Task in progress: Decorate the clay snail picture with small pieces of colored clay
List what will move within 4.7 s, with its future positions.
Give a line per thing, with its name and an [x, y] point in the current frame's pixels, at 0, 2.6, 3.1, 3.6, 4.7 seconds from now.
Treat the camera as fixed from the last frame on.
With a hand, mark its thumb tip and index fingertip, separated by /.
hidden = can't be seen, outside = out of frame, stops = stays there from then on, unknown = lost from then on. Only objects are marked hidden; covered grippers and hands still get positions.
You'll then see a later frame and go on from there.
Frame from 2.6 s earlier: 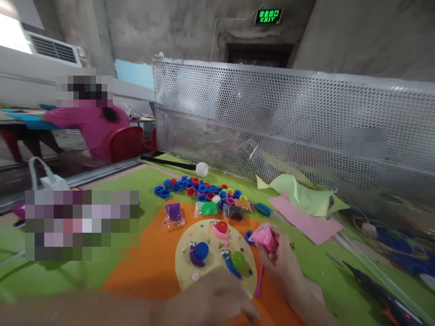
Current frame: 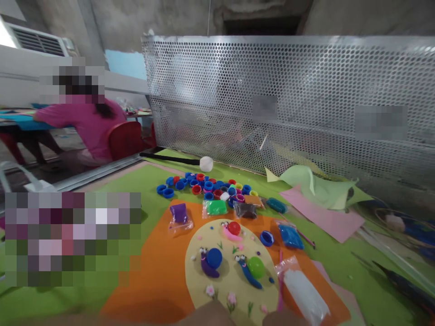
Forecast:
bag of pink clay: hidden [292, 224] [277, 234] stops

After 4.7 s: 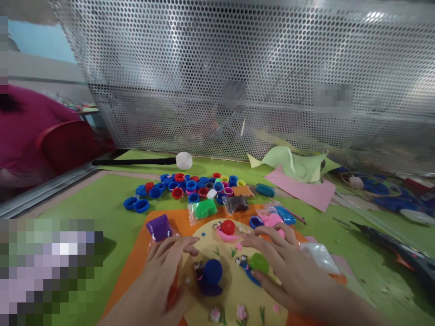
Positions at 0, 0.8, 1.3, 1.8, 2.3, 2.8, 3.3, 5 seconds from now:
bag of blue clay: [285, 216] [285, 216] [290, 215] [301, 215] [296, 235] [298, 223] [293, 227] [293, 227]
bag of teal clay: [265, 190] [265, 190] [265, 190] [265, 190] [265, 190] [265, 190] [265, 190] [227, 254]
left hand: [186, 277]/[195, 248] [179, 277]/[196, 244] [180, 276]/[198, 247] [183, 267]/[192, 250] [213, 268]/[230, 268] [130, 216]/[149, 200] [155, 229]/[171, 221] outside/[202, 264]
right hand: [260, 262]/[243, 239] [291, 225]/[280, 213] [288, 220]/[282, 207] [294, 223]/[288, 200] [288, 242]/[273, 209] [292, 223]/[287, 214] [275, 203]/[274, 193] outside/[160, 316]

